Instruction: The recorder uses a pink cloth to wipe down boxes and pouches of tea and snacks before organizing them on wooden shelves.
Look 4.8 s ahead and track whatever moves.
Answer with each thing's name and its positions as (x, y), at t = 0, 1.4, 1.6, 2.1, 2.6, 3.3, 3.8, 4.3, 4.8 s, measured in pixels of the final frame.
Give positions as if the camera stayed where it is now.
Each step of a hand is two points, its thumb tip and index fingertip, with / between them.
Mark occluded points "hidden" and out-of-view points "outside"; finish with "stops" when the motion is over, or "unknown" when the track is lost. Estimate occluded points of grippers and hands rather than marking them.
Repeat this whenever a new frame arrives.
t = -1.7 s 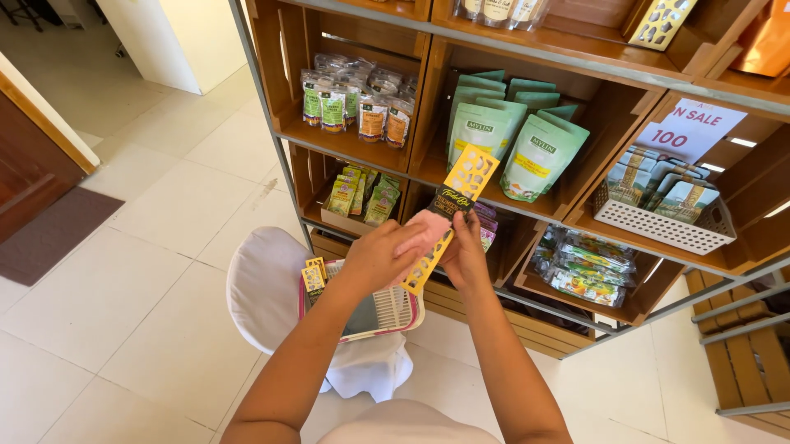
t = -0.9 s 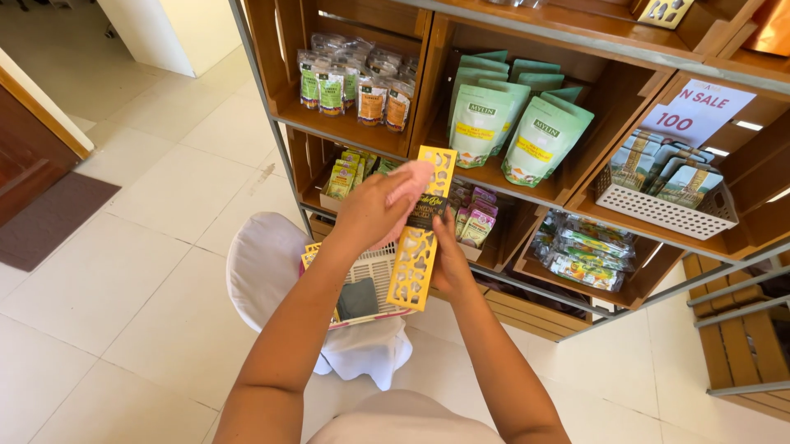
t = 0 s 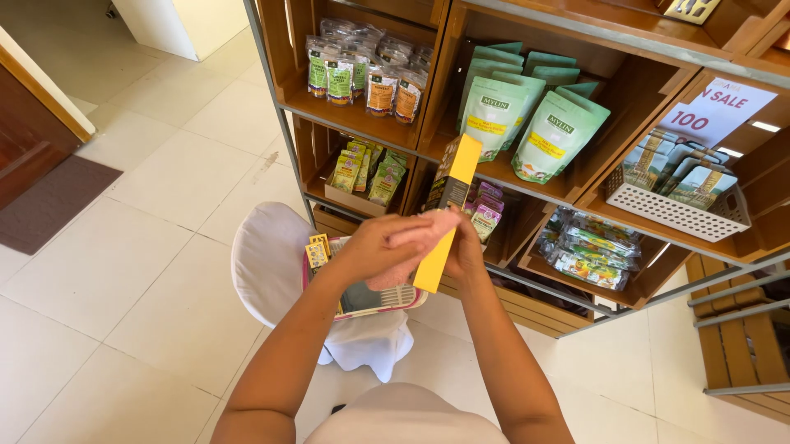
pink cloth: (417, 244) (417, 244) (417, 236) (426, 175) (410, 256) (370, 250) (384, 268) (489, 185) (555, 138)
tall gold tea box with black band: (449, 210) (459, 210) (445, 204) (437, 224) (457, 199) (439, 195) (443, 196) (489, 206) (625, 156)
left hand: (419, 251)/(428, 221) (418, 255)/(425, 226) (414, 244)/(424, 219) (431, 177)/(428, 149) (420, 251)/(423, 226) (376, 246)/(365, 218) (390, 268)/(400, 244) (479, 208)/(492, 181) (564, 140)/(569, 103)
right hand: (457, 207)/(438, 209) (456, 207)/(458, 202) (455, 214)/(455, 199) (451, 230)/(437, 213) (474, 206)/(446, 204) (447, 195)/(442, 197) (440, 216)/(465, 217) (477, 229)/(498, 207) (581, 192)/(606, 161)

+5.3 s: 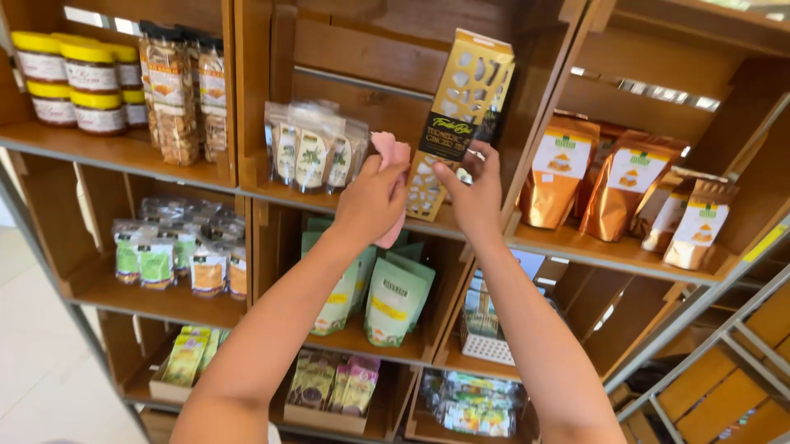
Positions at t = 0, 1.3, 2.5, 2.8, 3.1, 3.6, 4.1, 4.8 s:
pink cloth: (393, 179) (414, 188) (420, 228) (398, 335) (367, 414) outside outside outside
tall gold tea box with black band: (452, 130) (444, 124) (433, 178) stops
left hand: (400, 190)/(407, 174) (419, 159)/(418, 161) (431, 240)/(433, 208) (413, 346)/(401, 304) (381, 416)/(360, 399) outside outside outside
right hand: (433, 166)/(471, 144) (432, 167)/(441, 149) (436, 251)/(450, 220) (411, 352)/(408, 329) (372, 424)/(375, 404) outside outside outside

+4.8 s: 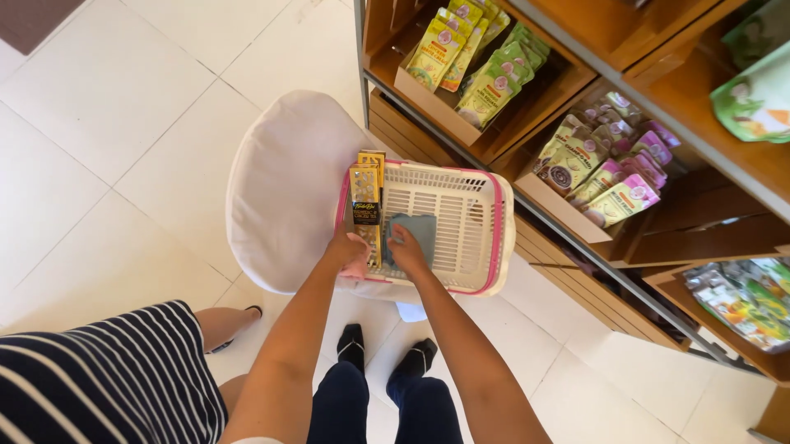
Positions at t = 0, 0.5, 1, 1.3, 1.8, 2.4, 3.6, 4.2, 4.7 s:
pink cloth: (355, 261) (376, 261) (480, 292) (644, 278) outside outside outside outside outside
tall gold tea box with black band: (364, 213) (404, 209) (529, 257) (592, 284) (740, 313) outside outside outside outside
left hand: (367, 247)/(345, 221) (397, 252)/(381, 215) (494, 292)/(501, 251) (645, 291)/(669, 247) outside outside outside outside outside
right hand: (389, 239)/(397, 225) (391, 224)/(397, 220) (539, 259)/(536, 251) (598, 293)/(602, 267) (734, 321)/(748, 284) outside outside outside outside

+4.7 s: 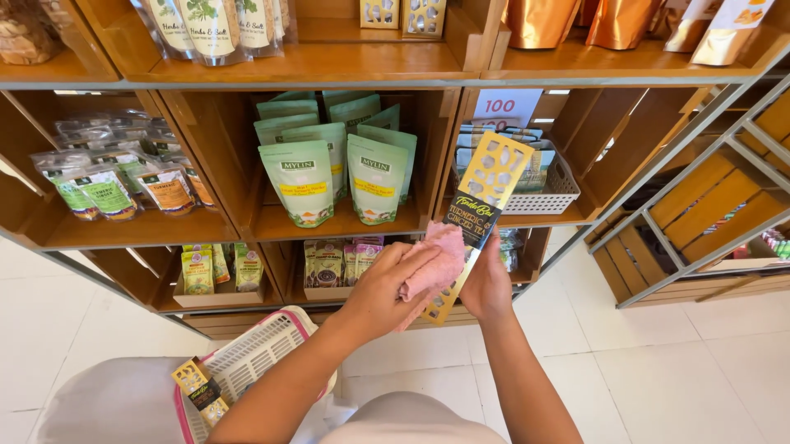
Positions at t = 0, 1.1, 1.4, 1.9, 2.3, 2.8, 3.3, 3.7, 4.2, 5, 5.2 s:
pink cloth: (432, 266) (387, 212) (407, 192) (505, 231) (557, 267) (563, 224) (553, 180) (656, 178) (777, 174) (761, 206) (745, 213)
tall gold tea box with black band: (475, 222) (394, 253) (401, 259) (507, 222) (619, 198) (659, 168) (630, 167) (639, 170) (652, 217) (677, 204) (682, 209)
left hand: (429, 289)/(440, 250) (391, 243)/(390, 195) (409, 222)/(413, 169) (493, 255)/(518, 211) (538, 286)/(570, 255) (553, 246)/(575, 214) (544, 201)/(561, 162) (646, 203)/(664, 170) (778, 199)/outside (764, 207)/(772, 179) (750, 210)/(753, 181)
right hand: (499, 238)/(485, 212) (413, 238)/(401, 205) (423, 236)/(430, 197) (529, 234)/(532, 202) (643, 217)/(618, 191) (685, 186)/(627, 169) (635, 181)/(623, 169) (676, 174)/(632, 154) (688, 208)/(659, 192) (705, 188)/(685, 187) (707, 186)/(678, 194)

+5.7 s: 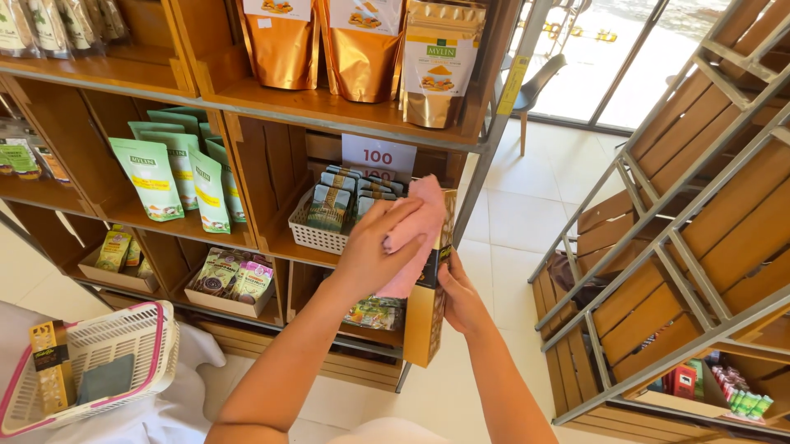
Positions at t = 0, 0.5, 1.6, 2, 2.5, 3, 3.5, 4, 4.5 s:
pink cloth: (413, 232) (427, 283) (425, 236) (415, 220) (393, 236) (362, 262) (206, 199) (84, 125) (30, 18)
tall gold tea box with black band: (431, 277) (492, 227) (486, 246) (466, 254) (439, 272) (447, 224) (300, 164) (140, 73) outside
left hand: (421, 240)/(422, 203) (432, 287)/(437, 253) (430, 249)/(428, 214) (414, 235)/(419, 199) (397, 226)/(425, 202) (364, 265)/(379, 237) (215, 216)/(208, 176) (115, 144)/(89, 102) (56, 28)/outside
right hand: (446, 266)/(441, 240) (496, 240)/(512, 219) (469, 264)/(503, 237) (450, 275)/(482, 239) (435, 312)/(443, 266) (460, 253)/(463, 220) (307, 202)/(335, 171) (153, 130)/(180, 88) (113, 21)/outside

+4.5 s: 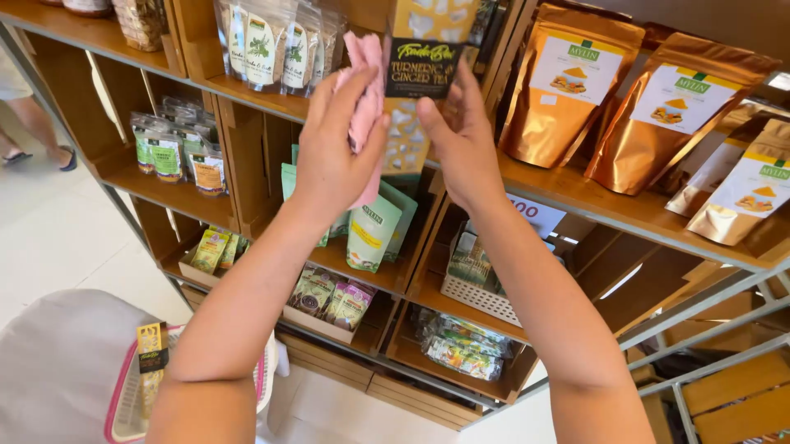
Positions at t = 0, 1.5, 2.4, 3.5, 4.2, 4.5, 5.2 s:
pink cloth: (365, 109) (376, 66) (401, 80) (362, 133) (297, 326) (260, 342) (137, 387)
tall gold tea box with black band: (422, 68) (404, 29) (395, 10) (375, 52) hidden hidden hidden
left hand: (382, 119)/(373, 69) (383, 74)/(386, 31) (403, 93)/(413, 57) (368, 128)/(361, 80) (300, 302)/(291, 286) (246, 319)/(243, 297) (118, 395)/(125, 360)
right hand: (423, 107)/(457, 55) (405, 90)/(430, 46) (438, 104)/(468, 66) (411, 136)/(428, 104) (315, 318)/(315, 292) (275, 332)/(280, 320) (144, 396)/(159, 380)

